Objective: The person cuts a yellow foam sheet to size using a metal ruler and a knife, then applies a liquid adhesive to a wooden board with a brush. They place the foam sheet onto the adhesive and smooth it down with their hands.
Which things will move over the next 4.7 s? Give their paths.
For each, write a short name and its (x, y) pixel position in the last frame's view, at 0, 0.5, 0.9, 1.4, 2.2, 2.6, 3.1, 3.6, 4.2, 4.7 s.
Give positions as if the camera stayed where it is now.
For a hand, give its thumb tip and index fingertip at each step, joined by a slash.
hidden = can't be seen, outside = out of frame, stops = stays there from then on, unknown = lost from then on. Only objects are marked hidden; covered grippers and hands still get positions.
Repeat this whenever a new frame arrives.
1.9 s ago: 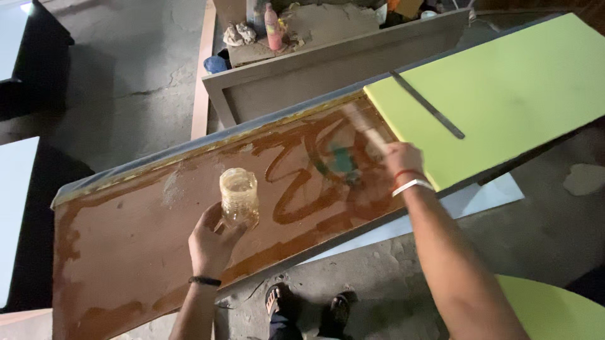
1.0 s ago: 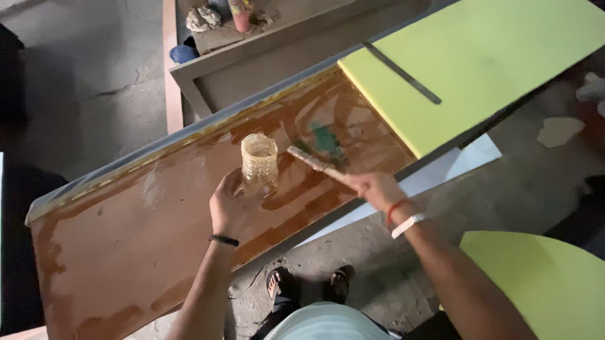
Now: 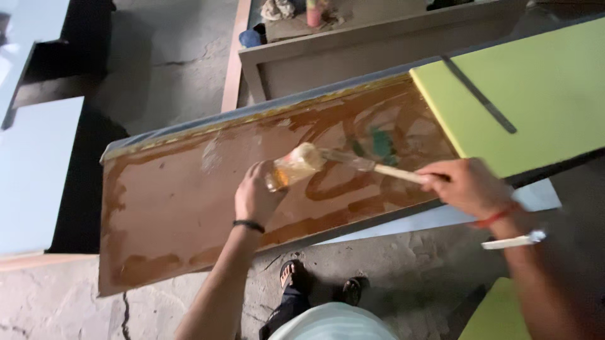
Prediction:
clear plastic glue cup: (295, 167) (285, 187) (199, 190) (126, 190) (113, 193) (130, 195) (153, 193) (154, 190) (223, 209) (155, 185)
wooden glue brush: (380, 168) (345, 179) (283, 186) (253, 165) (250, 229) (296, 222) (285, 189) (252, 195) (245, 225) (319, 174)
left hand: (286, 189)/(272, 162) (273, 211)/(259, 181) (198, 211)/(173, 190) (130, 215)/(109, 197) (121, 220)/(100, 202) (137, 221)/(119, 202) (158, 218)/(139, 196) (156, 215)/(135, 191) (202, 219)/(197, 190) (155, 211)/(138, 189)
right hand: (415, 181)/(406, 177) (380, 172)/(380, 177) (320, 192)/(314, 193) (278, 184)/(278, 180) (270, 243)/(268, 236) (303, 255)/(303, 247) (302, 220)/(302, 219) (290, 212)/(288, 207) (259, 230)/(259, 223) (316, 201)/(314, 199)

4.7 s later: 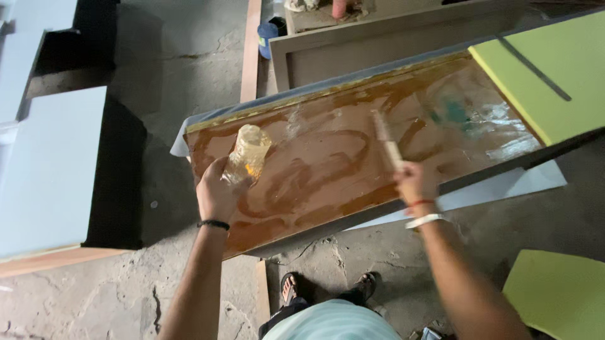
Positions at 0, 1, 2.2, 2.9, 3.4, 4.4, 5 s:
clear plastic glue cup: (247, 155) (269, 154) (303, 145) (406, 126) (422, 123) (404, 149) (469, 242)
wooden glue brush: (389, 145) (383, 185) (413, 99) (528, 165) (485, 150) (465, 202) (501, 335)
left hand: (249, 180)/(229, 160) (266, 180)/(249, 159) (290, 180)/(273, 161) (373, 159)/(355, 140) (387, 155)/(370, 133) (374, 176)/(360, 152) (427, 246)/(428, 218)
right hand: (388, 170)/(383, 170) (403, 218)/(405, 214) (432, 122)/(431, 118) (544, 202)/(545, 195) (509, 181)/(501, 174) (476, 244)/(473, 231) outside

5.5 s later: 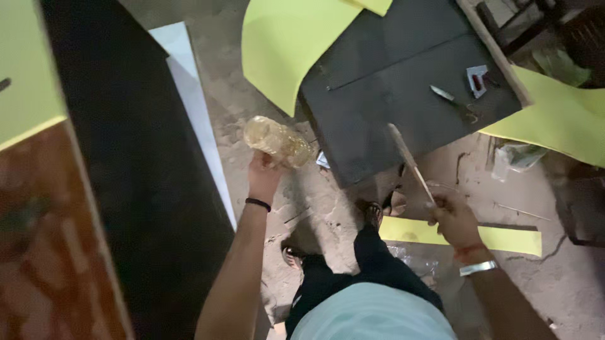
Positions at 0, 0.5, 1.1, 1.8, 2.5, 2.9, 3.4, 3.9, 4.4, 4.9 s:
clear plastic glue cup: (278, 143) (351, 110) (384, 110) (376, 104) (376, 104) (376, 104) (376, 104) (376, 104) (376, 104) hidden
wooden glue brush: (414, 168) (418, 140) (425, 131) (386, 124) hidden hidden hidden hidden hidden hidden
long yellow foam sheet: (293, 42) (293, 42) (293, 42) (293, 42) outside outside outside outside (307, 146) outside
left hand: (285, 162)/(275, 147) (346, 128)/(330, 116) (377, 128)/(366, 121) (335, 167)/(323, 163) (306, 96)/(291, 80) (288, 101)/(289, 95) (244, 152)/(245, 147) (229, 189)/(227, 183) (320, 327)/(312, 322) outside
right hand: (429, 209)/(427, 195) (431, 171)/(426, 168) (439, 132)/(425, 141) (387, 120)/(384, 126) (346, 67)/(349, 72) (339, 57)/(347, 65) (360, 33)/(353, 40) (333, 27)/(321, 26) (314, 99)/(295, 106) (296, 288)/(297, 292)

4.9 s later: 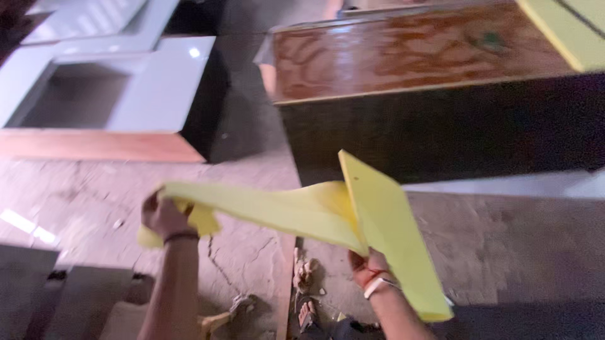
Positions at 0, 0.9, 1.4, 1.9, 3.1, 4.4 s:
long yellow foam sheet: (317, 215) (203, 194) (240, 181) (279, 118) (465, 17) (484, 20)
left hand: (166, 195)/(161, 188) (311, 236)/(320, 228) (222, 126)/(220, 119) (223, 66)/(209, 59) (421, 10)/(412, 14) (472, 29)/(466, 32)
right hand: (367, 232)/(362, 231) (263, 143)/(262, 130) (325, 170)/(316, 158) (369, 110)/(366, 96) (564, 33)/(564, 23) (549, 58)/(547, 48)

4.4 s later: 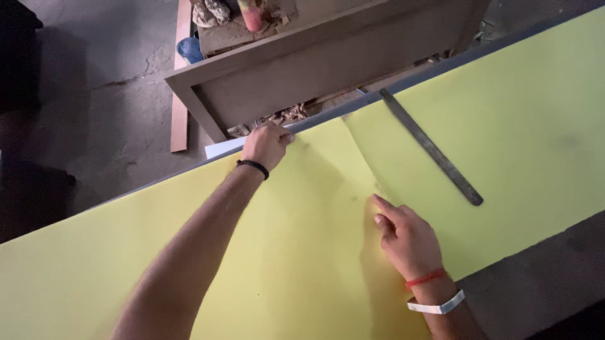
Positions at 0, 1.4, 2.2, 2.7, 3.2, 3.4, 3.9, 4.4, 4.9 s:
long yellow foam sheet: (241, 255) (229, 256) (213, 253) (210, 258) (196, 281) (207, 263) (197, 246) (187, 266) (191, 273)
left hand: (290, 136)/(287, 136) (357, 193)/(352, 156) (323, 242)/(324, 203) (372, 252)/(376, 212) outside/(189, 312) outside outside outside (301, 269)/(274, 236)
right hand: (378, 216)/(374, 196) (388, 285)/(420, 249) (408, 284)/(429, 275) (399, 300)/(430, 299) (399, 269)/(412, 252) (396, 246)/(408, 230) (412, 222)/(415, 215) (415, 238)/(418, 227) (408, 271)/(408, 258)

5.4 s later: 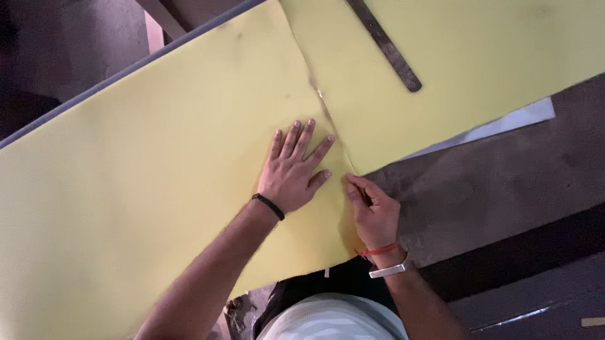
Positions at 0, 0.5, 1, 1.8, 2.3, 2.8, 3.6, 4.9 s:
left hand: (329, 172)/(330, 136) (341, 172)/(330, 134) (345, 139)/(314, 104) (331, 99)/(299, 61) (299, 128)/(266, 92) (88, 276)/(63, 274) (0, 329)/(13, 305) outside/(2, 154)
right hand: (350, 187)/(350, 176) (358, 184)/(377, 188) (336, 139)/(342, 85) (312, 89)/(322, 37) (309, 72)/(315, 17) (106, 223)/(89, 188) (132, 183)/(154, 155) (31, 215)/(68, 223)

